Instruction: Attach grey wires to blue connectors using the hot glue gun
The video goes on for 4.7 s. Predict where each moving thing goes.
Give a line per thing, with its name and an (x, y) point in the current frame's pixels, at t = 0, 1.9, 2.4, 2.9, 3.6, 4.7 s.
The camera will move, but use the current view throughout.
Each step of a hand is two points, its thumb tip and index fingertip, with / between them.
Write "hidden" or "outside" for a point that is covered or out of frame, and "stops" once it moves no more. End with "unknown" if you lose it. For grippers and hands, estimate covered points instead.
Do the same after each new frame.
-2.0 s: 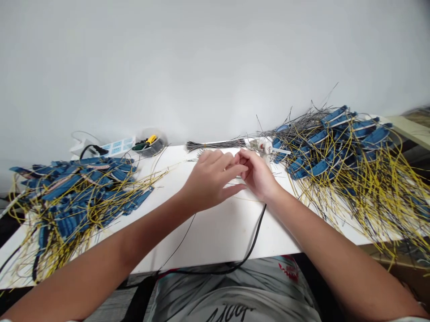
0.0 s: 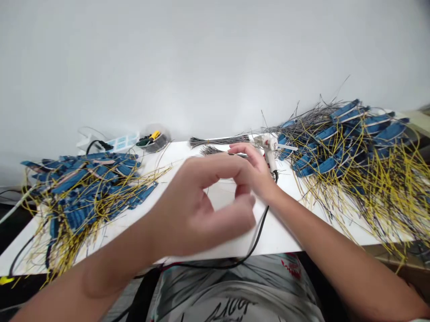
right hand: (236, 156)/(230, 154) (230, 161)/(229, 161) (230, 162)/(228, 162) (231, 161)/(230, 164) (221, 172)/(225, 178) (222, 171)/(224, 174)

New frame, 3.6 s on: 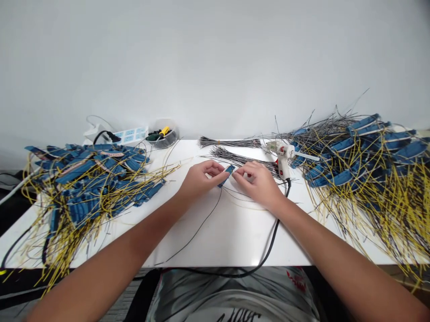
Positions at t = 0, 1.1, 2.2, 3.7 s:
left hand: (230, 174)/(224, 173) (229, 176)/(232, 166) (232, 179)/(233, 170) (226, 168)/(225, 155)

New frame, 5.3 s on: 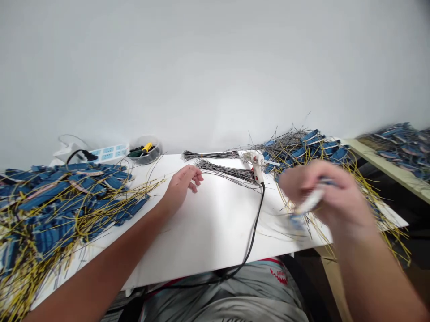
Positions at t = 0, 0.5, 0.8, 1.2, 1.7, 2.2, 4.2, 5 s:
blue connector with wires: (300, 216) (310, 137) stops
blue connector with wires: hidden hidden hidden hidden hidden (67, 169) hidden (195, 185)
white hot glue gun: (255, 161) (255, 161) (255, 161) (255, 161) (255, 161) (255, 161) (255, 161) (260, 153)
left hand: (195, 168)/(201, 176) (192, 167)/(194, 169) (210, 188)/(209, 188) (200, 183)/(195, 184) (87, 189)/(90, 179) (87, 172)/(82, 170) unknown
right hand: (287, 193)/(280, 193) (337, 128)/(337, 130) (297, 155)/(296, 170) (255, 178)/(266, 185) (249, 172)/(258, 180) (250, 170)/(260, 179) (268, 167)/(263, 170) (252, 158)/(253, 166)

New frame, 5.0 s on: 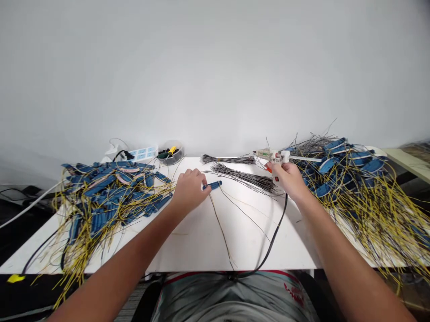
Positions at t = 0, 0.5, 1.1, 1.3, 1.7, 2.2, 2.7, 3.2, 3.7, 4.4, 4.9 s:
blue connector with wires: (212, 186) (218, 188) stops
white hot glue gun: (277, 159) (262, 162) (266, 164) (266, 165) stops
single thin grey wire: hidden hidden hidden hidden hidden (242, 188) (243, 187) (249, 187) (249, 193) stops
left hand: (210, 186)/(204, 187) (223, 185)/(216, 189) (230, 176)/(231, 173) (232, 174)/(233, 175) (217, 170)/(217, 171) (217, 182)/(216, 182) (217, 181)/(215, 183) (221, 180)/(221, 178) (221, 181)/(221, 181) stops
right hand: (268, 164)/(270, 172) (267, 167)/(253, 169) (260, 168)/(260, 173) (261, 170)/(263, 174) (258, 175)/(266, 175) (268, 181)/(276, 186) (227, 180)/(225, 180) (226, 181)/(227, 185) (227, 181)/(226, 184) (227, 183)/(226, 187) (226, 185)/(226, 189)

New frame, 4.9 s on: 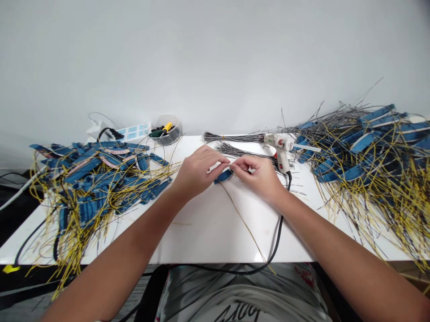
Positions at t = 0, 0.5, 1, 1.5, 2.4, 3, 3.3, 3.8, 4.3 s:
left hand: (227, 166)/(229, 164) (227, 161)/(229, 163) (228, 165)/(226, 169) (228, 164)/(226, 169) (228, 168)/(227, 172) (230, 172)/(228, 175) (230, 170)/(231, 174) (235, 166)/(229, 169) (226, 158)/(231, 163)

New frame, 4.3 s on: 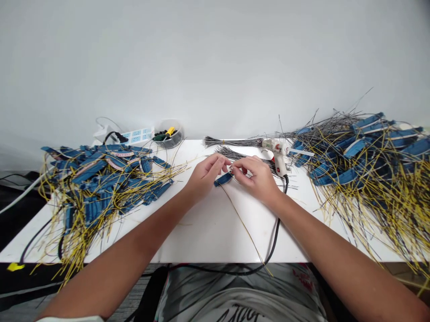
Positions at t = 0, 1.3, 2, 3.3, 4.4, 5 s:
blue connector with wires: (224, 179) (224, 179) (222, 179) (217, 160) (240, 167) (233, 174)
white hot glue gun: (277, 148) (277, 148) (280, 147) (264, 153) (278, 149) (269, 154)
single thin grey wire: (261, 176) (249, 166) hidden hidden hidden hidden
left hand: (226, 161)/(230, 166) (224, 164)/(220, 160) (228, 183)/(227, 178) (222, 157)/(218, 148) (214, 155)/(215, 155) (222, 153)/(243, 170)
right hand: (235, 169)/(233, 173) (236, 167)/(234, 165) (270, 157)/(280, 168) (256, 166)/(252, 164) (256, 165)/(263, 161) (248, 169)/(256, 166)

